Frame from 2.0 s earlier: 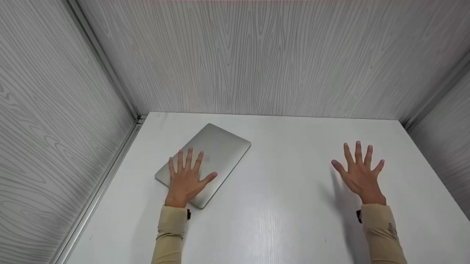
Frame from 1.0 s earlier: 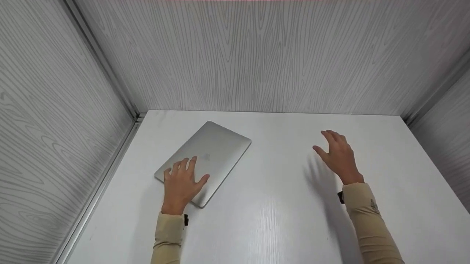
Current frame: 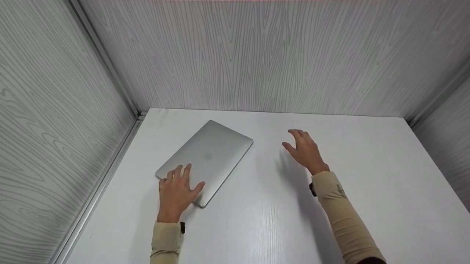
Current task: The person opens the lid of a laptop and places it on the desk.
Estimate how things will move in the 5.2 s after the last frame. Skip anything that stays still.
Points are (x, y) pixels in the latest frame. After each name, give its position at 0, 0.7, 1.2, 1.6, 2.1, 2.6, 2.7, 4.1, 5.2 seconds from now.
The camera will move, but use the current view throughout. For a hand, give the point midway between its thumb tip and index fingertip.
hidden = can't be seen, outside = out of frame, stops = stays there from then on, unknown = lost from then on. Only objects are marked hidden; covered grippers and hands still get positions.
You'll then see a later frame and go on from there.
silver laptop: (206, 158) (206, 158) (206, 158) (206, 158) (207, 158) (206, 158) (207, 158) (207, 159) (218, 158)
left hand: (193, 171) (190, 174) (186, 178) (191, 181) (192, 187) (194, 189) (194, 189) (196, 188) (205, 189)
right hand: (283, 134) (265, 136) (256, 138) (251, 144) (243, 147) (236, 146) (235, 146) (234, 148) (246, 151)

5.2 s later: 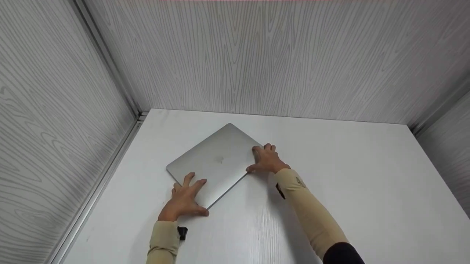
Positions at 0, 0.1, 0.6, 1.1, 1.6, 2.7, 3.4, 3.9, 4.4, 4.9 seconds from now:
silver laptop: (219, 162) (220, 162) (222, 162) (224, 161) (227, 162) (237, 161) (249, 162) (254, 163) (262, 164) (267, 166)
left hand: (205, 193) (206, 193) (207, 192) (206, 191) (209, 191) (215, 191) (224, 189) (227, 188) (233, 188) (235, 188)
right hand: (248, 155) (249, 156) (251, 158) (253, 158) (257, 159) (266, 163) (278, 168) (284, 172) (292, 174) (298, 178)

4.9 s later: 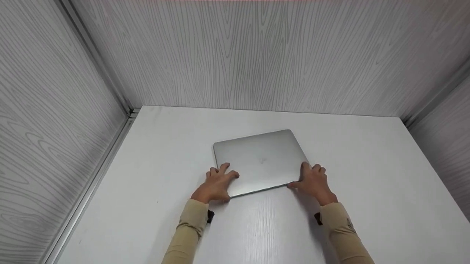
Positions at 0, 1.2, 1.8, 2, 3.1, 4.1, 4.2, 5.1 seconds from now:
silver laptop: (262, 162) (262, 162) (267, 161) (270, 162) (275, 165) stops
right hand: (293, 173) (292, 171) (296, 175) (298, 176) (301, 184) (287, 182) (286, 181) (277, 180)

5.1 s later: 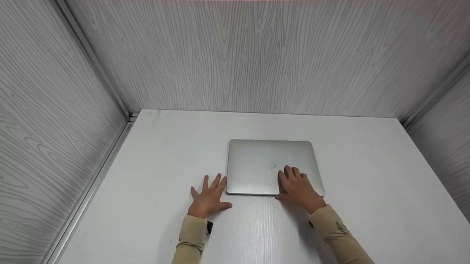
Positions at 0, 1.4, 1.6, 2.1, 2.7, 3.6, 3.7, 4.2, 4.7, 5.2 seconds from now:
left hand: (226, 187) (225, 191) (226, 197) (243, 212) (253, 214) stops
right hand: (276, 182) (274, 181) (274, 182) (275, 182) (276, 181) (307, 182) (311, 183) (320, 181) (320, 178) (321, 171)

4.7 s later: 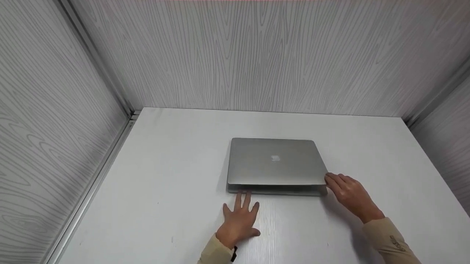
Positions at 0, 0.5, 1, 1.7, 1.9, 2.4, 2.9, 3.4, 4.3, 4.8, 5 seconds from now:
right hand: (323, 177) (324, 170) (323, 166) (320, 170) (320, 171) (321, 166) (323, 150) (325, 140) (327, 134) (326, 127) (326, 126)

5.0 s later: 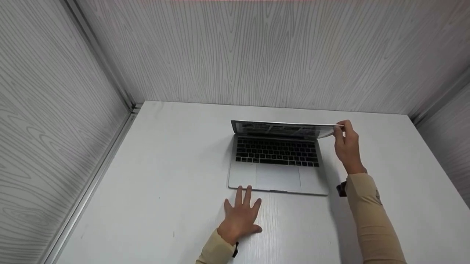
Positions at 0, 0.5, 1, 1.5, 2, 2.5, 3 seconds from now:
right hand: (332, 123) (331, 118) (330, 111) (331, 106) (330, 96) (331, 98) (329, 100)

